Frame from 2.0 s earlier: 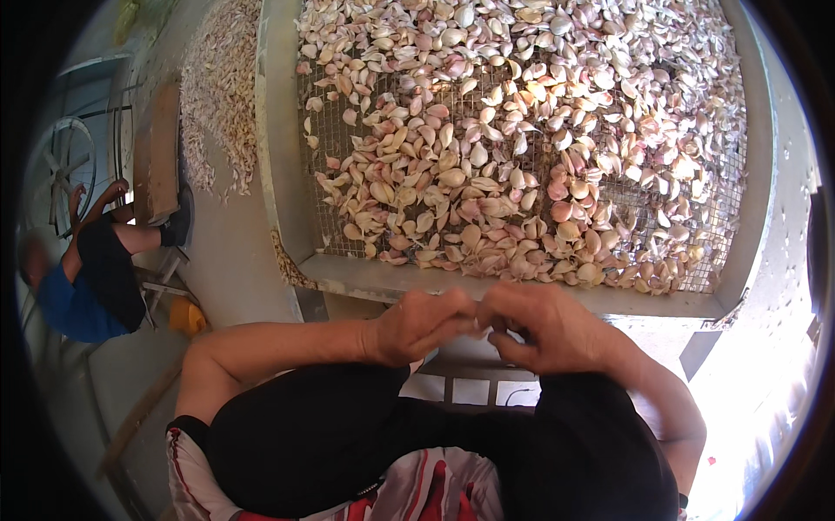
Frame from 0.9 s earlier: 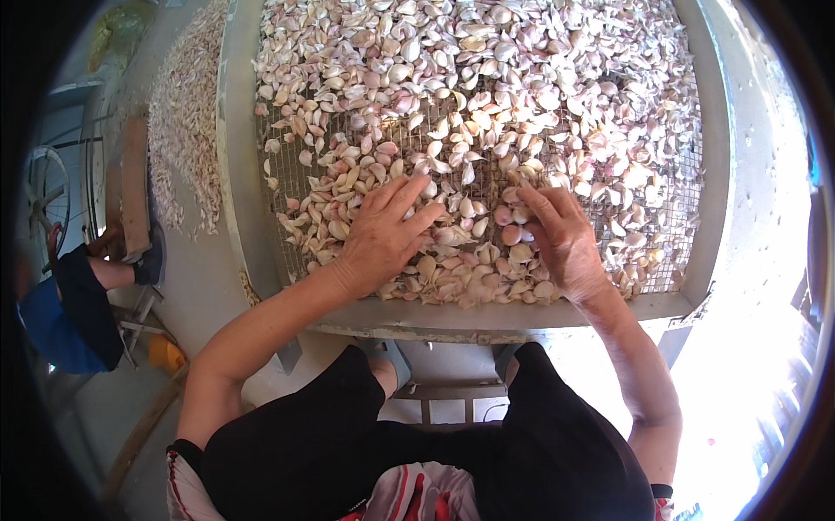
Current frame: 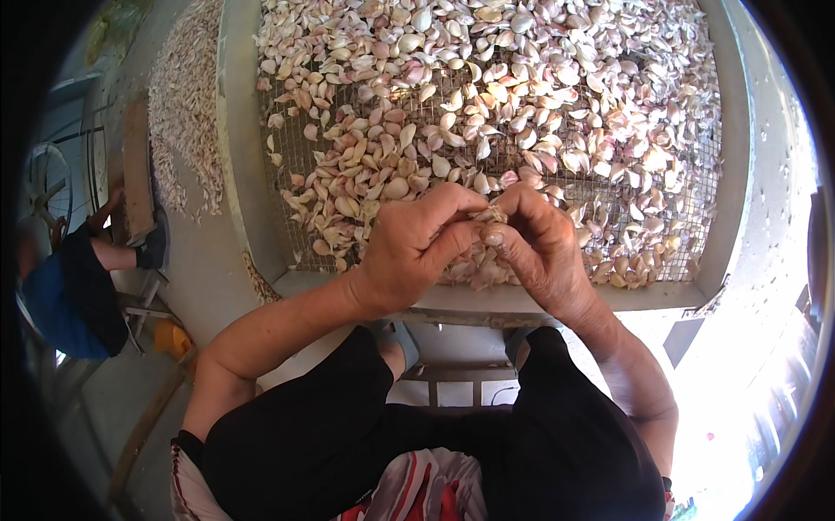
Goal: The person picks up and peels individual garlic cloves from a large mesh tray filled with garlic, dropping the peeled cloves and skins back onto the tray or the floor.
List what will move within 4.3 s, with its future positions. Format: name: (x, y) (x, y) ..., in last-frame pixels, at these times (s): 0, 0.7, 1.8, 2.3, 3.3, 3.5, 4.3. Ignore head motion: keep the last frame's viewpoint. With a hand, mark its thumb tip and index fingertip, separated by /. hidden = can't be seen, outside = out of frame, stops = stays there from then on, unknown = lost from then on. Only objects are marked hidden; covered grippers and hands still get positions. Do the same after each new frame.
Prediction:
white garlic clove: (491, 216) (469, 248) (442, 291) (468, 377) hidden hidden hidden
yellowish garlic clove: hidden hidden hidden hidden (506, 231) (482, 223) (472, 232)
left hand: (478, 227)/(479, 215) (473, 251)/(469, 246) (452, 309)/(445, 295) (431, 375)/(450, 345) (460, 223)/(467, 208) (470, 234)/(473, 217) (427, 224)/(440, 203)
right hand: (486, 227)/(500, 230) (490, 244)/(486, 261) (467, 310)/(464, 314) (490, 376)/(475, 364) (523, 232)/(520, 225) (498, 230)/(499, 214) (512, 200)/(512, 182)

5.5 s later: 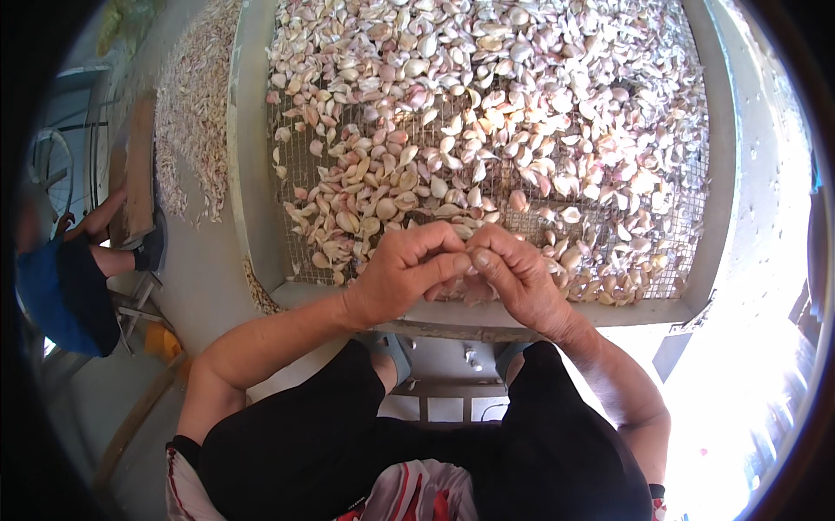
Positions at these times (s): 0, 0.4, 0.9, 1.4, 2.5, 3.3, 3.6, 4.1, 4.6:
garlic clove: hidden hidden hidden hidden hidden hidden hidden (427, 208) (436, 243)
left hand: (465, 259)/(461, 266) (436, 218)/(457, 174) (477, 172)/(490, 119) (459, 247)/(475, 193) (435, 217)/(440, 185) (391, 173)/(396, 163) (398, 177)/(403, 162) (419, 224)/(422, 203) (428, 249)/(429, 226)
right hand: (475, 253)/(474, 262) (519, 189)/(515, 189) (490, 147)/(487, 105) (606, 128)/(625, 90) (458, 200)/(447, 204) (453, 146)/(436, 133) (440, 154)/(427, 137) (422, 208)/(428, 198) (442, 240)/(432, 224)

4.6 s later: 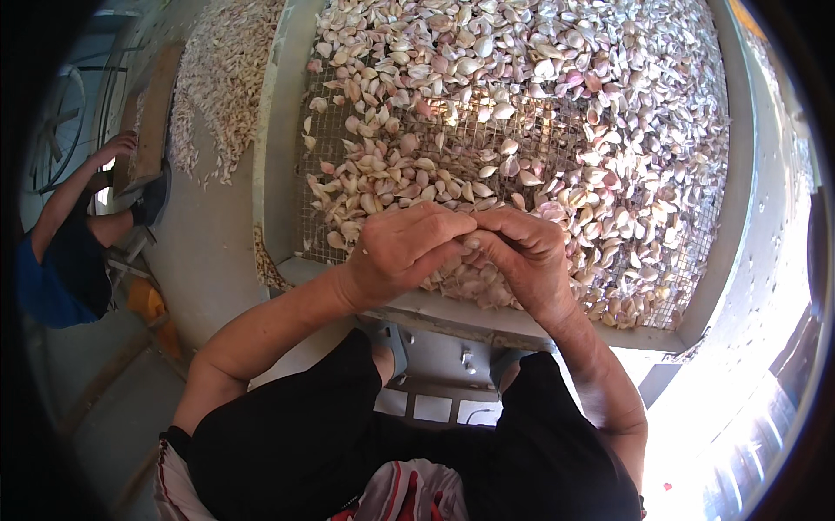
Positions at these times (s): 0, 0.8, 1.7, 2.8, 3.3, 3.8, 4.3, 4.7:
garlic clove: (470, 241) (468, 359) hidden hidden hidden hidden hidden hidden
pale garlic clove: hidden hidden hidden (469, 233) (467, 242) (471, 256) (448, 257) (439, 301)
left hand: (461, 246)/(469, 223) (428, 352)/(443, 335) (432, 223)/(452, 208) (460, 248)/(472, 223) (465, 252)/(467, 230) (467, 263)/(470, 243) (444, 264)/(447, 247) (438, 304)/(447, 301)
right hand: (473, 239)/(466, 221) (489, 361)/(480, 345) (542, 205)/(561, 163) (479, 244)/(479, 229) (481, 249)/(474, 239) (476, 261)/(471, 250) (455, 272)/(456, 265) (463, 311)/(458, 305)

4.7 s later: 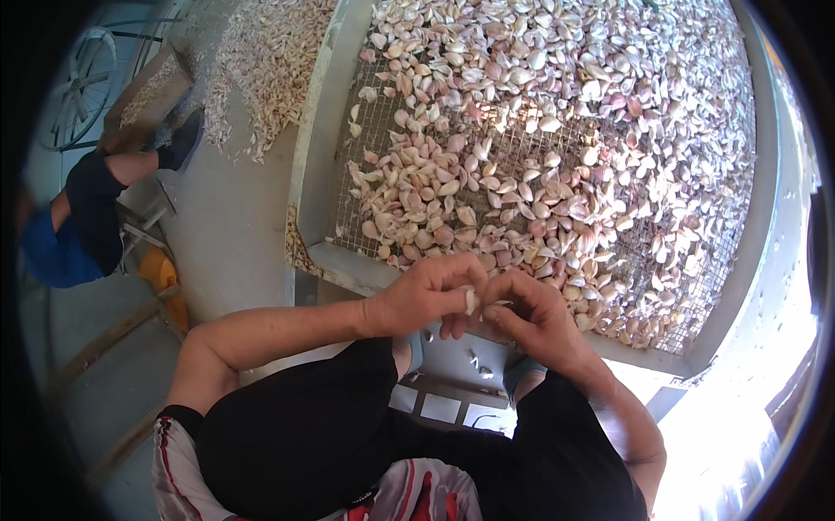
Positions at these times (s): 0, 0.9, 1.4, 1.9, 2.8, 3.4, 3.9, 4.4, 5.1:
white garlic clove: hidden hidden hidden hidden (657, 195) (628, 254) hidden hidden hidden
small garlic clove: hidden hidden hidden hidden hidden hidden hidden (633, 229) (644, 253)
left hand: (470, 303)/(479, 301) (435, 280)/(441, 270) (483, 251)/(504, 190) (533, 232)/(554, 195) (638, 191)/(654, 186) (629, 246)/(635, 228) (627, 246)/(636, 239) (632, 222)/(637, 222) (638, 255)/(647, 242)
right hand: (493, 313)/(489, 307) (472, 392)/(465, 370) (517, 248)/(542, 183) (651, 250)/(670, 212) (682, 191)/(703, 168) (615, 278)/(623, 266) (620, 297)/(611, 300) (609, 298)/(616, 284) (648, 265)/(650, 253)

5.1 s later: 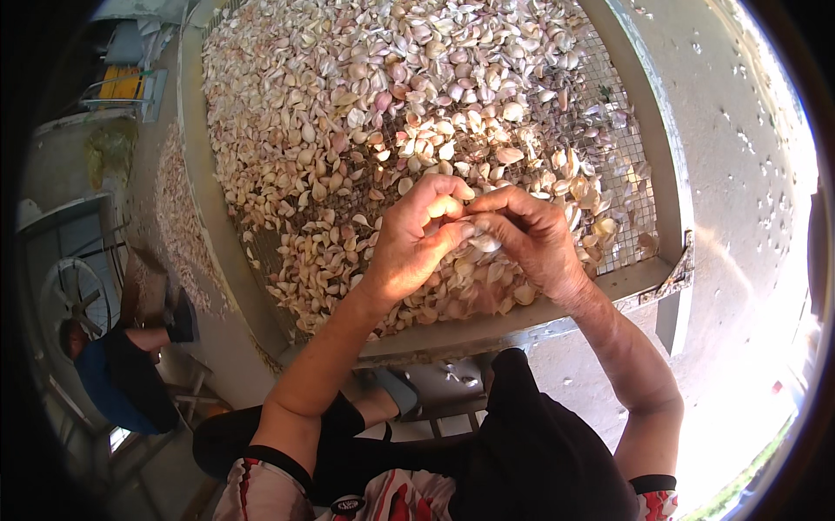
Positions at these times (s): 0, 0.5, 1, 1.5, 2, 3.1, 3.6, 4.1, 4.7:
garlic clove with loose skin: hidden hidden hidden hidden hidden hidden (473, 131) (486, 126) (492, 184)
left hand: (463, 222)/(464, 203) (439, 220)/(446, 196) (466, 352)/(479, 358) (473, 232)/(478, 218) (490, 186)/(497, 180) (532, 161)/(538, 157) (477, 159)/(479, 140) (483, 127)/(492, 122) (479, 189)/(485, 184)
right hand: (481, 223)/(475, 210) (485, 207)/(478, 201) (536, 196)/(522, 212) (538, 231)/(526, 235) (516, 252)/(510, 261) (557, 201)/(553, 194) (771, 159)/(739, 128) (553, 132)/(545, 108) (502, 182)/(498, 196)

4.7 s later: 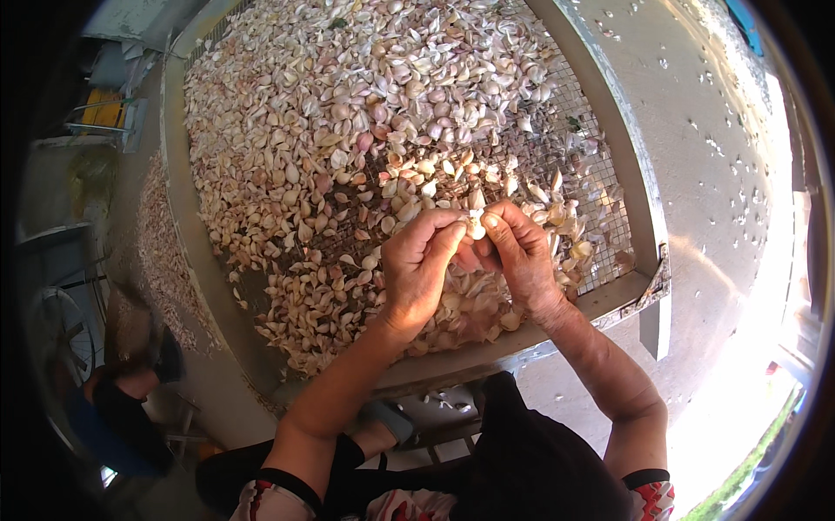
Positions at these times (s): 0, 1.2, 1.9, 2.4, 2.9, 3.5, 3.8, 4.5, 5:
garlic clove with loose skin: (475, 221) (453, 266) hidden hidden hidden hidden hidden hidden hidden
pinkish garlic clove: hidden hidden hidden (488, 245) (479, 274) (466, 243) (468, 246) (479, 261) (478, 273)
left hand: (464, 227)/(469, 222) (435, 249)/(452, 254) (484, 219)/(490, 216) (490, 254)/(488, 237) (472, 275)/(480, 269) (458, 252)/(461, 234) (462, 260)/(461, 238) (469, 266)/(474, 255) (473, 273)/(474, 266)
right hand: (484, 219)/(481, 232) (458, 290)/(469, 283) (533, 226)/(528, 215) (503, 242)/(497, 241) (488, 261)/(489, 259) (503, 245)/(494, 240) (476, 261)/(482, 246) (493, 267)/(486, 259) (487, 277)/(483, 270)

